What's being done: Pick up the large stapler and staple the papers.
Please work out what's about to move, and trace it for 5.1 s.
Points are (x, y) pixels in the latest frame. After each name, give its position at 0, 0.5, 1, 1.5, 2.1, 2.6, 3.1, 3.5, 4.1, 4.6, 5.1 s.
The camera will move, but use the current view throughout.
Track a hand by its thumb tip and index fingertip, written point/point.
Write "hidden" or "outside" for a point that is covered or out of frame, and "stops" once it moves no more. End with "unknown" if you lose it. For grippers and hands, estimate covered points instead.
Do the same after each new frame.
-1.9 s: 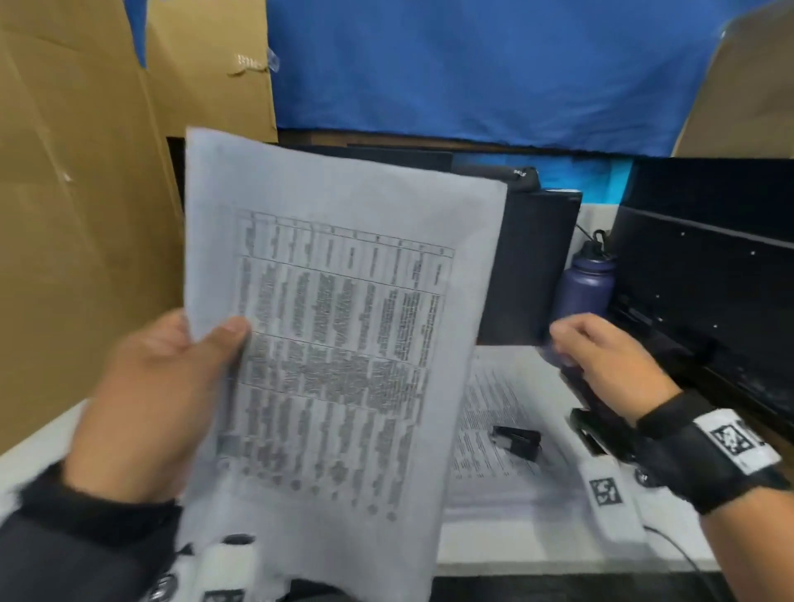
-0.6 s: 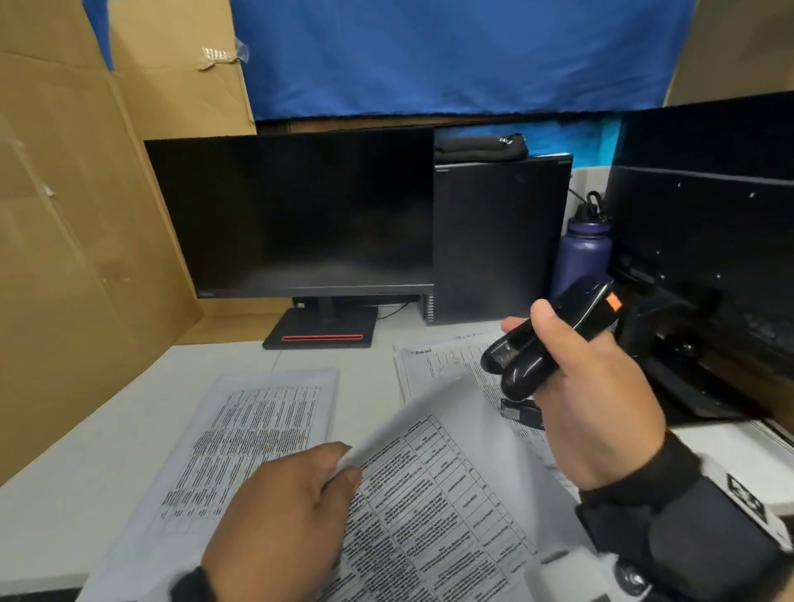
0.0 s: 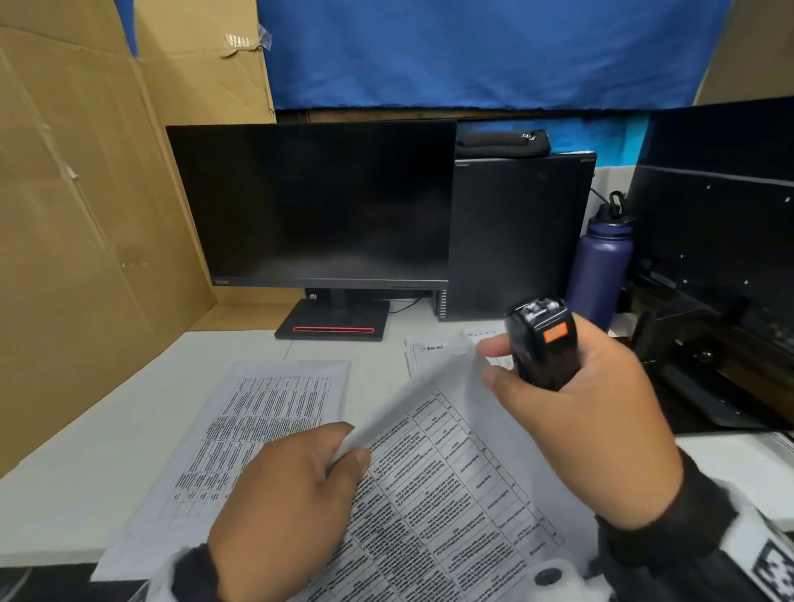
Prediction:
printed paper packet: (422, 509) (431, 511) (431, 518) (327, 318) (403, 337) (402, 346) (405, 348) (414, 351) (409, 346) (312, 349) (406, 449)
large black stapler with orange tab: (542, 344) (555, 340) (537, 347) (579, 357) (526, 445) (526, 445) (526, 445) (526, 445) (518, 440) (511, 436) (577, 307)
left hand: (370, 447)/(365, 466) (380, 448)/(379, 458) (386, 461)/(360, 487) (252, 321)/(253, 303) (335, 338)/(339, 318) (321, 342)/(331, 324) (275, 277)/(300, 252) (274, 247)/(295, 238) (326, 337)/(347, 328) (233, 331)/(242, 320) (324, 399)/(341, 420)
right hand: (487, 369)/(497, 356) (492, 359)/(513, 359) (488, 362)/(507, 365) (543, 343)/(553, 345) (536, 309)/(498, 316) (490, 328)/(485, 316) (497, 335)/(475, 315) (507, 330)/(482, 316) (498, 323)/(478, 321) (501, 438)/(528, 425) (539, 338)/(563, 313)

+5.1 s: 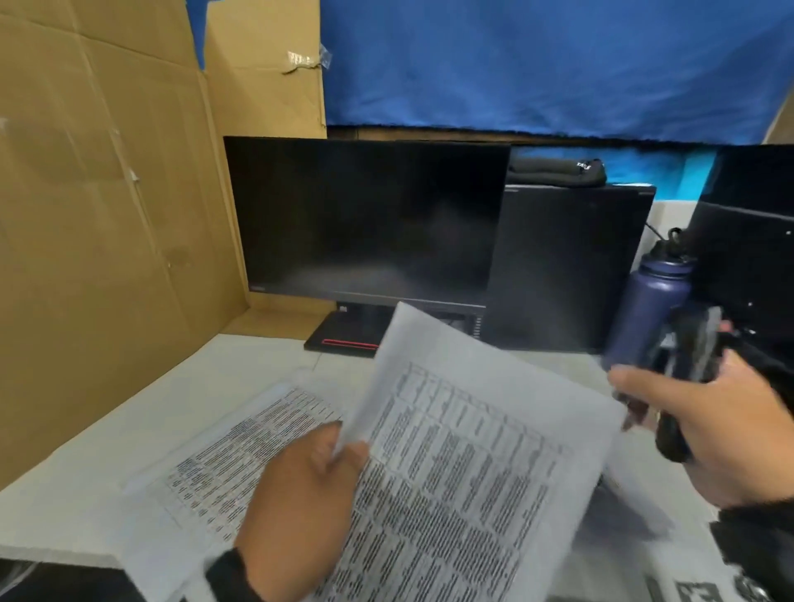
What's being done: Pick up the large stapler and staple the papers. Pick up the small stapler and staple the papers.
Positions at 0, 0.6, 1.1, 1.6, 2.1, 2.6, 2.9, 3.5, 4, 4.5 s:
printed paper packet: (447, 496) (469, 531) (477, 498) (431, 487) (355, 407) (480, 436) (533, 437) (538, 433) stops
printed paper packet: (236, 472) (236, 472) (236, 472) (236, 472) (236, 472) (236, 472) (236, 472) (308, 476) (261, 487) (340, 524)
large black stapler with orange tab: (686, 379) (619, 365) (599, 351) (667, 366) (690, 499) stops
small black stapler: (581, 462) (581, 462) (581, 462) (581, 462) (581, 462) (638, 410) (663, 433) (603, 429) (526, 448) (480, 508)
left hand: (359, 428)/(375, 452) (412, 467)/(406, 501) (432, 471)/(414, 506) (355, 427)/(363, 449) (290, 389)/(299, 388) (419, 393)/(409, 397) (467, 376)/(461, 394) (353, 442)/(345, 441) (228, 481)/(210, 434) (276, 481)/(267, 469)
right hand: (600, 387)/(627, 362) (612, 300)/(560, 327) (592, 313)/(544, 349) (624, 321)/(626, 337) (636, 442)/(677, 441) (627, 418)/(633, 423) (632, 457)/(635, 455) (584, 443)/(598, 439) (487, 460)/(513, 463) (448, 517)/(455, 505)

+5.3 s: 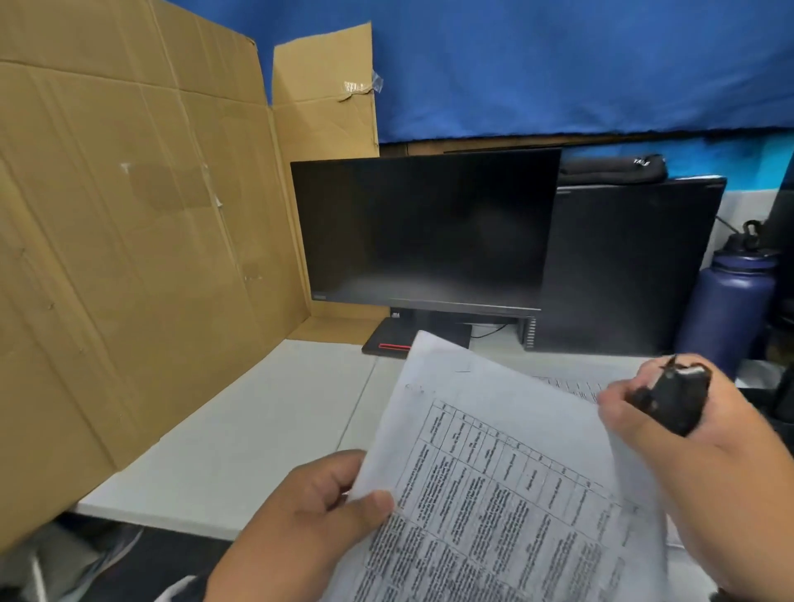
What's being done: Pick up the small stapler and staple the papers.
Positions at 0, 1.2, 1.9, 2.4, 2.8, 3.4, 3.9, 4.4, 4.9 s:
printed paper packet: (496, 521) (457, 601) outside outside outside outside outside outside (499, 560)
small black stapler: (674, 395) (542, 474) (532, 471) (533, 472) (541, 482) (519, 477) (533, 478) (534, 481) (571, 452)
left hand: (401, 503)/(419, 468) (480, 432)/(509, 412) (486, 462)/(509, 457) (462, 431)/(488, 430) (479, 451)/(503, 443) (484, 449)/(489, 436) (505, 459)/(499, 447) (491, 464)/(493, 447) (419, 424)/(429, 421)
right hand: (598, 397)/(623, 379) (495, 506)/(527, 481) (487, 494)/(531, 493) (491, 509)/(529, 500) (516, 501)/(533, 477) (485, 493)/(507, 479) (489, 497)/(509, 473) (532, 466)/(508, 481) (540, 445)/(553, 461)

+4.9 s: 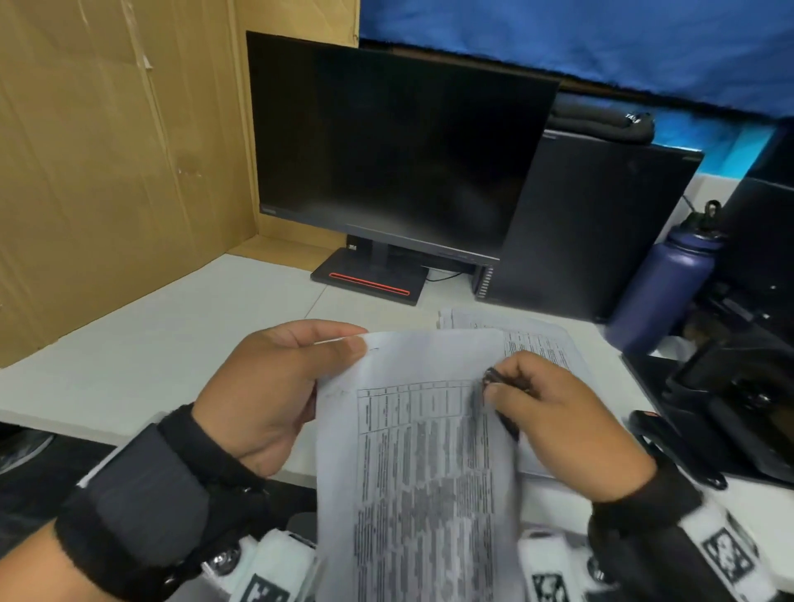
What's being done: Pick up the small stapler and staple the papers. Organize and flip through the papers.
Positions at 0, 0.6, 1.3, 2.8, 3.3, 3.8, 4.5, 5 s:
printed paper packet: (422, 484) (408, 485) (398, 497) hidden hidden hidden (426, 291) (398, 307)
small black stapler: (502, 395) (534, 406) (562, 416) stops
left hand: (357, 348)/(369, 346) (363, 342)/(370, 338) (387, 357)/(395, 351) unknown
right hand: (479, 381)/(488, 398) (490, 327)/(486, 333) (417, 365)/(416, 383) unknown

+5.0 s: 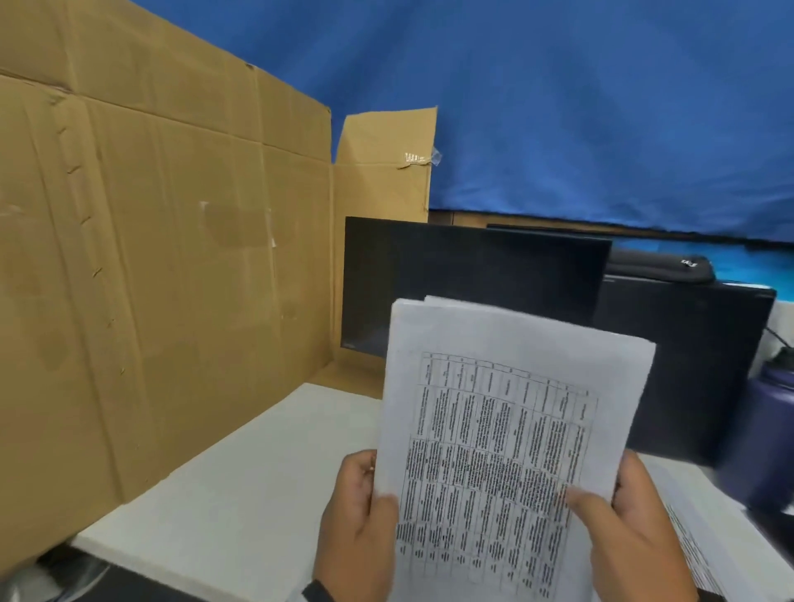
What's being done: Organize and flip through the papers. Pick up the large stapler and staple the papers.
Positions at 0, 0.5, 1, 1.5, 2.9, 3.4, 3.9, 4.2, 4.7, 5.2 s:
printed paper packet: (496, 465) (492, 481) (495, 477) (497, 485) outside outside outside outside outside outside
large black stapler with orange tab: outside outside outside hidden hidden outside outside (783, 584) outside (735, 592)
left hand: (384, 493)/(397, 464) (396, 501)/(402, 473) (387, 414)/(409, 405) (395, 408)/(424, 402) (478, 446)/(485, 492) (465, 473)/(470, 513) (510, 528)/(488, 579) (569, 599)/outside (573, 596)/outside outside
right hand: (564, 493)/(559, 452) (582, 480)/(570, 453) (592, 433)/(573, 404) (592, 433)/(578, 415) (523, 416)/(507, 417) outside outside (733, 487)/(703, 479) (699, 516)/(649, 503) (639, 496)/(634, 524)

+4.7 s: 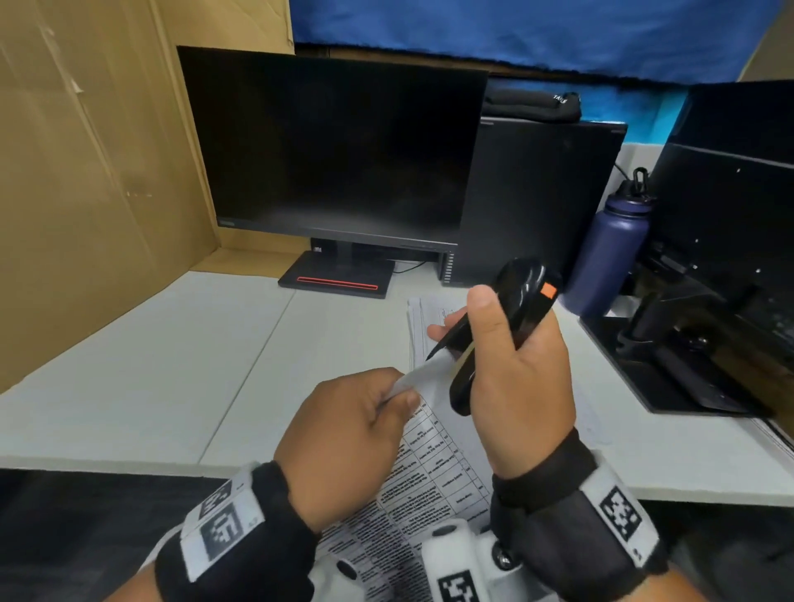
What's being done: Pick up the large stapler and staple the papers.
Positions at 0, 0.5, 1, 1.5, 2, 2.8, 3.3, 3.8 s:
printed paper packet: (416, 503) (407, 498) (352, 419) (366, 364) (448, 347) (472, 377) (500, 363) (499, 359)
large black stapler with orange tab: (502, 329) (478, 323) (586, 351) (644, 395) stops
small black stapler: (529, 384) (529, 384) (529, 384) (529, 384) (529, 384) (590, 371) (615, 321) (574, 350)
left hand: (412, 385)/(395, 423) (421, 391)/(405, 425) (294, 292)/(307, 319) (285, 255)/(299, 268) (390, 255)/(383, 270) (389, 373)/(399, 364) (448, 362)/(429, 362) (470, 471)/(474, 396)
right hand: (491, 291)/(469, 299) (453, 289)/(459, 320) (551, 325)/(570, 342) (562, 345)/(579, 336) (559, 353)/(565, 356) (589, 370)/(567, 360) (605, 339)/(601, 344) (569, 336)/(574, 335)

